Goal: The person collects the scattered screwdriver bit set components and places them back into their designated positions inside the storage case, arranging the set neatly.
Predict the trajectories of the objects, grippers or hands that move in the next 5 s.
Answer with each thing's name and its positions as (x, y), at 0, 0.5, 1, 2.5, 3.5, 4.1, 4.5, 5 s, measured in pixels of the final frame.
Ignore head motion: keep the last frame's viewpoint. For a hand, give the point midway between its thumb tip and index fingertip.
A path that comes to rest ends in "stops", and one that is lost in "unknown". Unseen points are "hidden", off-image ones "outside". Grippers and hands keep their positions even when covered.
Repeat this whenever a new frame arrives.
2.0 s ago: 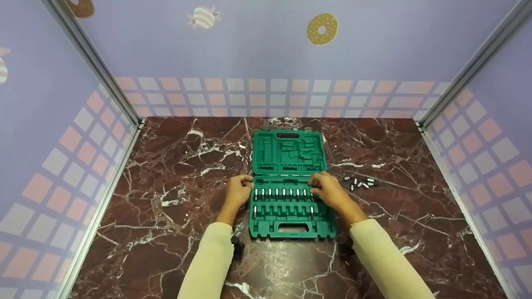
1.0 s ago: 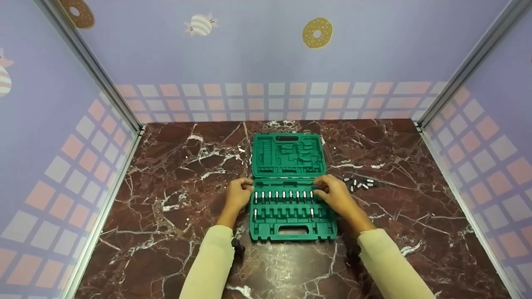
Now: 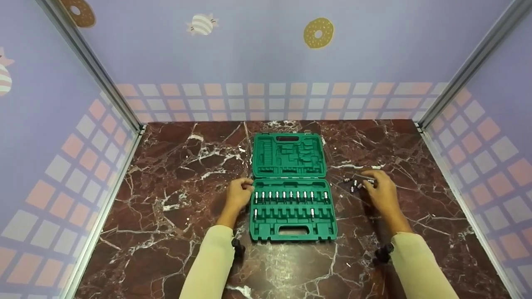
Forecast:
silver and black bit socket: (371, 181) (371, 182) (372, 184) (358, 185) (323, 193) stops
right hand: (360, 174) (367, 180) (368, 183) (354, 180) (319, 189) stops

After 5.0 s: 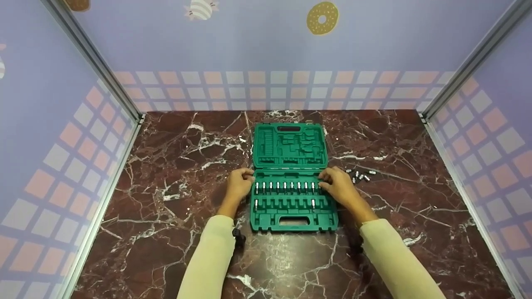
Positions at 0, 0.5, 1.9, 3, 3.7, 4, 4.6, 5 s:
silver and black bit socket: (372, 172) (372, 172) (372, 172) (371, 171) (346, 167) (335, 169) (302, 180) (282, 189)
right hand: (316, 178) (334, 170) (368, 168) (367, 167) (343, 163) (330, 165) (299, 177) (277, 187)

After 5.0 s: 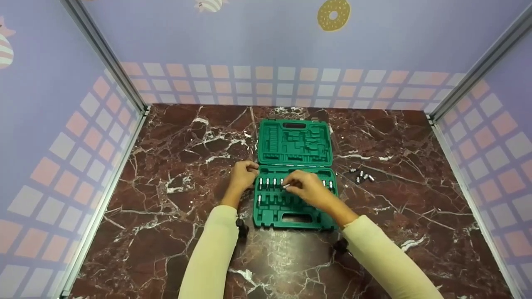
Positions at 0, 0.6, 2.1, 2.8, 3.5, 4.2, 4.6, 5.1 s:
silver and black bit socket: (286, 186) (270, 197) stops
right hand: (281, 184) (265, 193) (262, 193) (263, 193) (273, 186) (263, 191) stops

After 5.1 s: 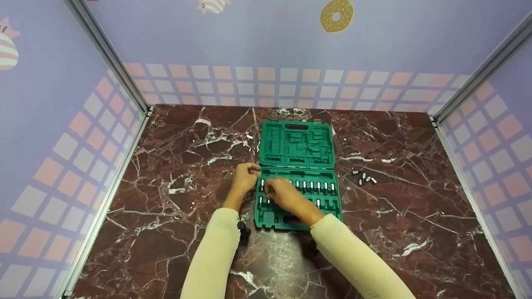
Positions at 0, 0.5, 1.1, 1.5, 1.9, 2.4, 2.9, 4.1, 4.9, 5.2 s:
silver and black bit socket: (373, 180) (373, 180) (373, 180) (373, 180) (373, 180) (373, 180) (373, 180) (376, 180) (360, 173) (350, 172)
right hand: (264, 191) (267, 192) (291, 180) (314, 172) (343, 163) (368, 164) (370, 176) (375, 175) (357, 168) (347, 168)

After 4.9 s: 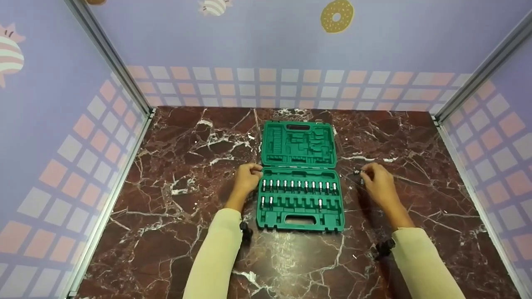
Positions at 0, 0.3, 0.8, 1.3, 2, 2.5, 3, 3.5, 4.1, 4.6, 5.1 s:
silver and black bit socket: (362, 172) (352, 171) (332, 178) (304, 188) (281, 199) stops
right hand: (359, 168) (349, 168) (327, 175) (300, 184) (278, 196) (274, 196) (274, 194) (274, 192) (274, 192) (278, 189) (302, 174)

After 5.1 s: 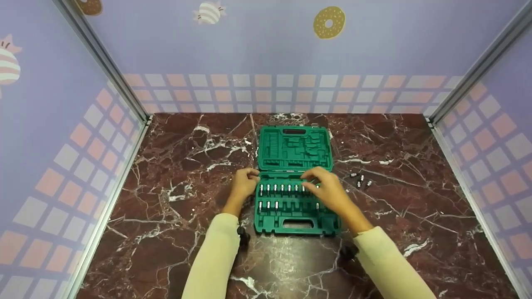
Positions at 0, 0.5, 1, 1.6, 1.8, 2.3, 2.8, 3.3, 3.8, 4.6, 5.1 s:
silver and black bit socket: (369, 184) (369, 184) (369, 184) (369, 184) (369, 183) (368, 185) (370, 185) (362, 183) (342, 182) (306, 194) (289, 201)
right hand: (299, 178) (334, 169) (363, 169) (366, 177) (365, 179) (365, 182) (367, 182) (358, 179) (338, 179) (302, 190) (286, 197)

